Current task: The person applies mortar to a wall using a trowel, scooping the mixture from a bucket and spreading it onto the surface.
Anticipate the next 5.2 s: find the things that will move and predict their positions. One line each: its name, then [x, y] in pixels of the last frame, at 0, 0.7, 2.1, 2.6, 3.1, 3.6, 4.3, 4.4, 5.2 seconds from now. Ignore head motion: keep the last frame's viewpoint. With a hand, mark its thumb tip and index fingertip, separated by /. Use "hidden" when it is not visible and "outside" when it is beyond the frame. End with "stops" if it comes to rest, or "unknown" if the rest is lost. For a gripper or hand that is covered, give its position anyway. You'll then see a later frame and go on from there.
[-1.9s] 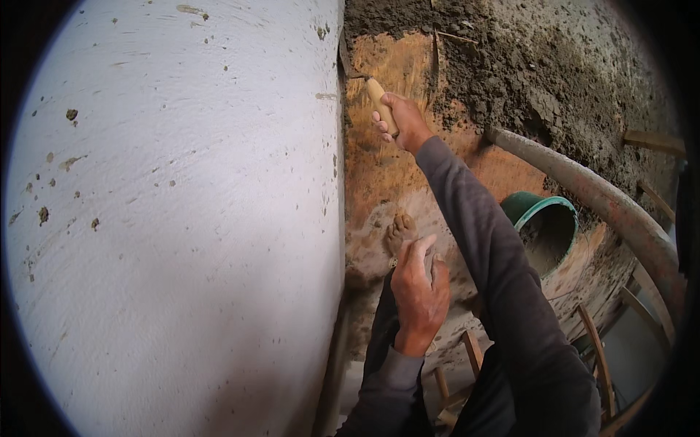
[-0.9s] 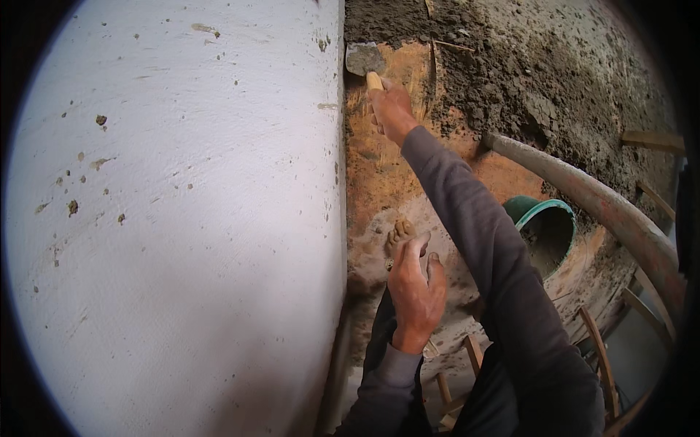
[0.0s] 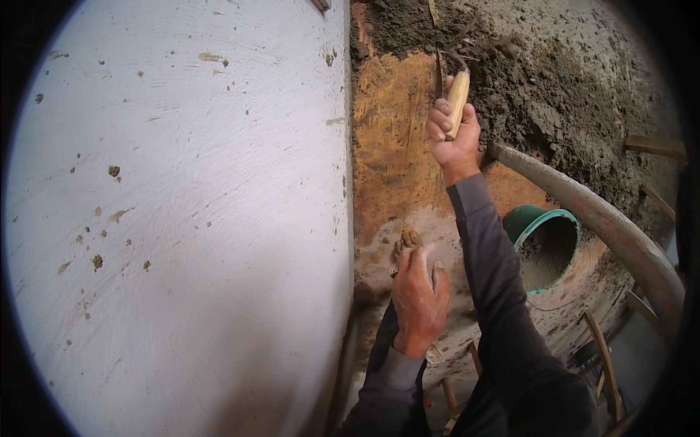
wooden-handled trowel: [460, 72] [408, 66] [386, 50] [405, 77] [445, 101] [464, 83] [432, 193] [439, 198] [462, 123]
left hand: [436, 264]/[431, 246] [436, 267]/[433, 250] [440, 272]/[433, 254] [448, 275]/[442, 256] [457, 278]/[450, 262] [451, 278]/[448, 262] [458, 282]/[454, 266] [462, 283]/[457, 267] [465, 290]/[458, 276]
right hand: [458, 100]/[444, 80] [426, 93]/[416, 100] [404, 69]/[406, 83] [424, 107]/[420, 115] [453, 140]/[442, 142] [467, 109]/[460, 117] [442, 233]/[442, 237] [448, 235]/[450, 239] [466, 153]/[454, 161]

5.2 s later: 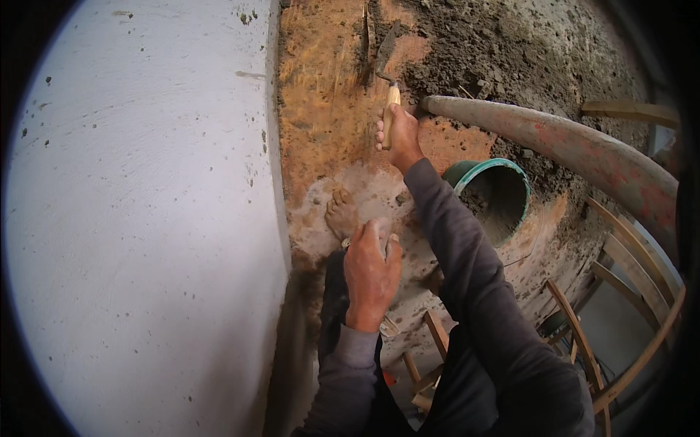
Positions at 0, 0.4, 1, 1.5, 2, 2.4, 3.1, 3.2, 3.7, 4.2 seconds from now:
wooden-handled trowel: [388, 74] [366, 68] [405, 91] [390, 128] [383, 178] [423, 262] [426, 277] [428, 278] [489, 312] [509, 288]
left hand: [392, 239]/[384, 225] [389, 238]/[382, 222] [395, 236]/[387, 222] [394, 236]/[387, 222] [394, 232]/[387, 218] [391, 233]/[383, 219] [416, 226]/[405, 216] [416, 221]/[406, 212] [434, 208]/[407, 187] [474, 236]/[466, 200]
right hand: [393, 104]/[380, 113] [380, 92]/[374, 102] [401, 120]/[394, 127] [397, 161]/[393, 171] [411, 215]/[404, 221] [447, 298]/[444, 296] [438, 310]/[446, 300] [439, 312]/[448, 301] [498, 359]/[495, 351] [498, 330]/[494, 319]

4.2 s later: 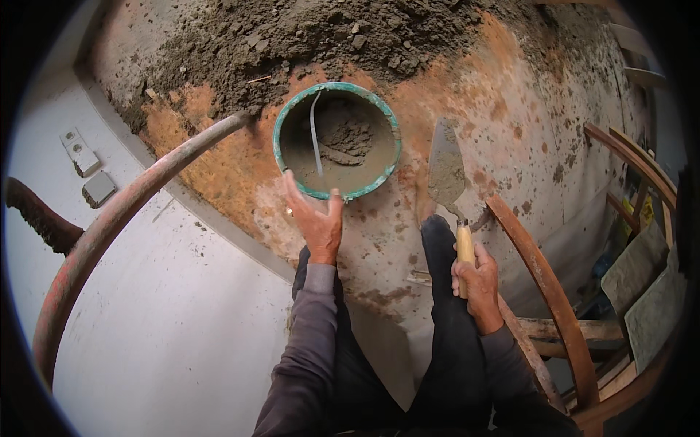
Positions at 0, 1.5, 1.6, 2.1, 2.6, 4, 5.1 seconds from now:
wooden-handled trowel: [453, 199] [399, 57] [401, 59] [385, 97] [428, 121] [368, 106] [398, 62]
green plastic bucket: [337, 142] [314, 136] [314, 136] [315, 135] [314, 138] [317, 134] [319, 128]
left hand: [330, 187]/[286, 172] [274, 177]/[273, 179] [274, 177]/[272, 178] [271, 175]/[273, 180] [266, 175]/[275, 180] [267, 169]/[280, 174] [265, 162]/[275, 166]
right hand: [458, 264]/[456, 247] [409, 85]/[408, 83] [412, 90]/[410, 83] [436, 146]/[428, 118] [447, 172]/[449, 153] [428, 144]/[419, 121] [413, 108]/[413, 100]

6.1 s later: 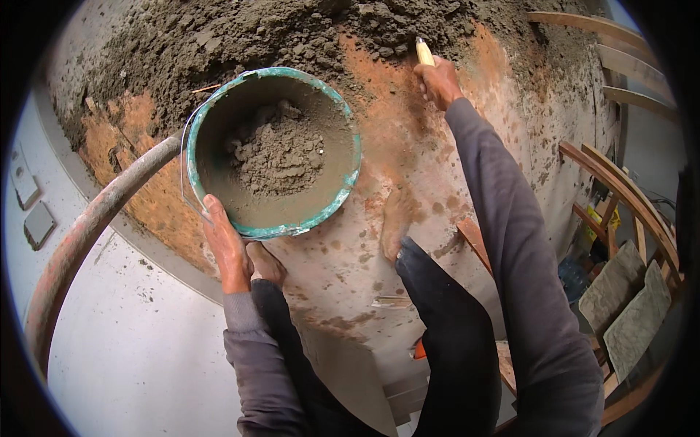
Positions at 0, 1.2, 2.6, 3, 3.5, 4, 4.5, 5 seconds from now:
wooden-handled trowel: [418, 37] [419, 103] [374, 114] [336, 155] [413, 145] [353, 42] [361, 45] [376, 57]
left hand: [207, 195]/[220, 195] [207, 194]/[223, 193] [207, 190]/[219, 186] [207, 198]/[226, 195] [207, 203]/[222, 204] [212, 202]/[231, 204] [214, 201]/[226, 199] [212, 198]/[233, 201]
right hand: [417, 74]/[418, 72] [433, 177]/[436, 160] [431, 181]/[426, 156] [407, 197]/[390, 171] [429, 203]/[429, 190] [357, 76]/[359, 68] [375, 88]/[376, 80] [397, 117]/[394, 102]

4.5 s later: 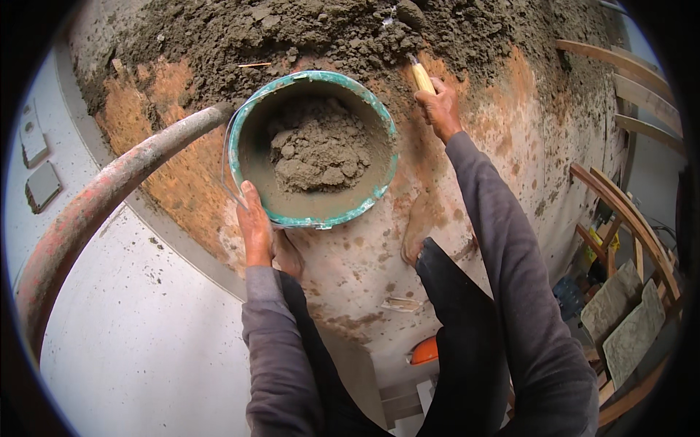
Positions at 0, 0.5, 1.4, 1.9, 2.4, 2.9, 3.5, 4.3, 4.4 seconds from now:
wooden-handled trowel: [408, 50] [424, 63] [423, 157] [384, 67] [388, 77] [376, 145] [491, 110] [471, 63] [470, 71]
green plastic bucket: [313, 150] [314, 149] [303, 153] [306, 155] [305, 152] [305, 152] [301, 155] stops
left hand: [246, 183]/[255, 183] [246, 179]/[264, 185] [239, 184]/[246, 187] [240, 185]/[249, 191] [238, 183]/[249, 189] [239, 182]/[251, 185] [236, 183]/[241, 187] [231, 186]/[238, 187] [236, 184]/[246, 187]
right hand: [417, 93]/[418, 86] [438, 123]/[435, 108] [462, 193]/[461, 179] [406, 89]/[410, 77] [418, 112]/[419, 100] [449, 171]/[442, 156] [479, 146]/[481, 148] [472, 103]/[470, 99] [476, 119]/[472, 112]

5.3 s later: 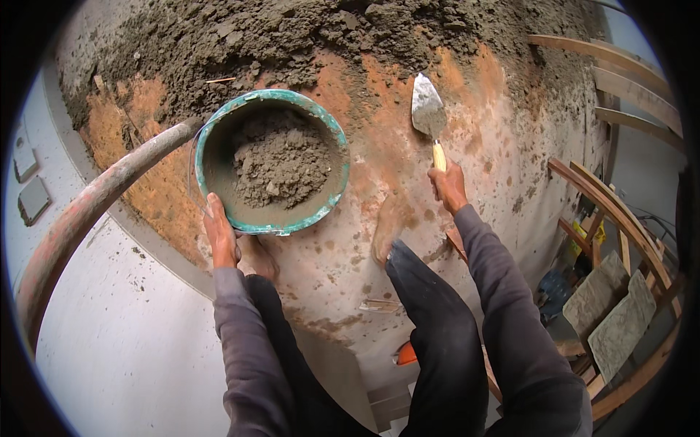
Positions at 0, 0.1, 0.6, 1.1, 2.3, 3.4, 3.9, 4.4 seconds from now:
wooden-handled trowel: [431, 122] [428, 99] [395, 49] [392, 73] [431, 167] [493, 164] [518, 148] [469, 63]
left hand: [211, 194]/[217, 196] [213, 191]/[222, 195] [213, 192]/[222, 196] [214, 189]/[225, 193] [212, 228]/[203, 230] [456, 239]/[441, 226] [480, 206]/[465, 188] [477, 199]/[462, 182]
right hand: [431, 171]/[433, 167] [426, 143]/[429, 139] [398, 87]/[399, 81] [421, 143]/[422, 129] [436, 225]/[440, 209] [483, 185]/[480, 185] [506, 153]/[504, 157] [466, 88]/[468, 86]

